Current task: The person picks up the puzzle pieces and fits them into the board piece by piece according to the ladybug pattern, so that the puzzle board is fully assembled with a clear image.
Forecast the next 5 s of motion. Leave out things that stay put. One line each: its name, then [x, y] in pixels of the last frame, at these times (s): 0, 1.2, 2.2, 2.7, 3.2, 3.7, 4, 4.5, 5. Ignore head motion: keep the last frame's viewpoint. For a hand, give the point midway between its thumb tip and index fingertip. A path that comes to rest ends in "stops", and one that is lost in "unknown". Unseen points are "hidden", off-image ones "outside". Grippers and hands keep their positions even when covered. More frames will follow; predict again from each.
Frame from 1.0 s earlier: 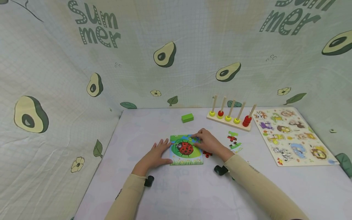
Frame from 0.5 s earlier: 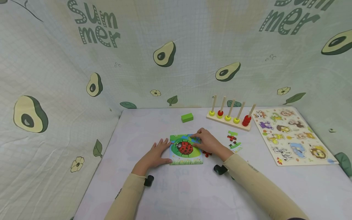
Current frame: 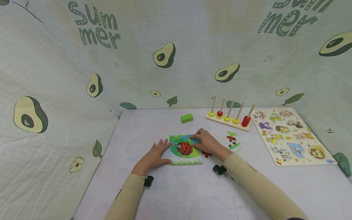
green puzzle piece with ladybug head: hidden [229, 162] [229, 162] [230, 161] [230, 160] [229, 156] [229, 155] [225, 153] [216, 150]
right hand: [192, 144] [203, 141] [225, 150] [229, 160] [230, 163] [232, 157] [231, 155] [228, 152] [220, 150]

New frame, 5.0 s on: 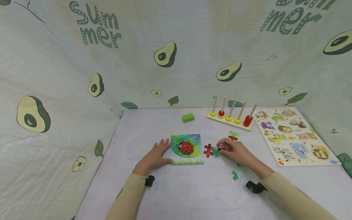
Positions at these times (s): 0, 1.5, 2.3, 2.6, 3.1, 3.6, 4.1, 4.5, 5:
green puzzle piece with ladybug head: [217, 150] [188, 147] [178, 148] stops
right hand: [221, 150] [190, 147] [180, 149] [179, 150] [177, 150] [176, 151] [176, 151] [176, 150] [180, 149]

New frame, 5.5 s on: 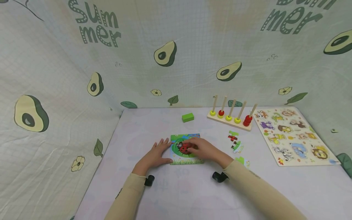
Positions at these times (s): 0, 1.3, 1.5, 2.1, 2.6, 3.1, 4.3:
right hand: [186, 148] [210, 147] [209, 148] [210, 151] [213, 149] [213, 145] [208, 145]

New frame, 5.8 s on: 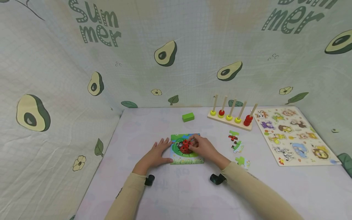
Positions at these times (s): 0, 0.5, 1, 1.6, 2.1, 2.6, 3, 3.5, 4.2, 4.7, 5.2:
right hand: [190, 146] [188, 147] [188, 148] [186, 149] [186, 149] [186, 149] [186, 149] [191, 148] [210, 143] [229, 141] [236, 136]

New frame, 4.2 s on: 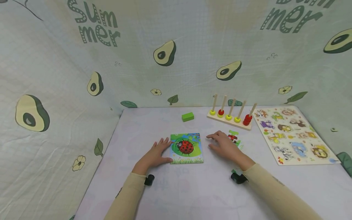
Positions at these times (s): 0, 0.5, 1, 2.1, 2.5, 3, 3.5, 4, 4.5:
red and light green puzzle piece: [233, 135] [233, 135] [233, 135] [234, 136] [232, 137] [226, 137] [221, 139] [216, 141] [211, 145]
right hand: [210, 143] [228, 140] [235, 136] [237, 133] [235, 134] [232, 135] [228, 138] [222, 141] [216, 145]

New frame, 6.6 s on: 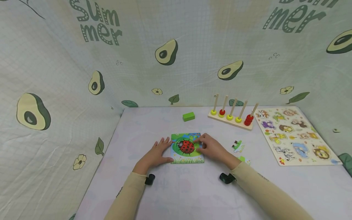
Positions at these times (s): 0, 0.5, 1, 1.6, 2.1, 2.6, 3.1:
right hand: [196, 148] [195, 149] [195, 150] [195, 149] [198, 147] [208, 147] [220, 147]

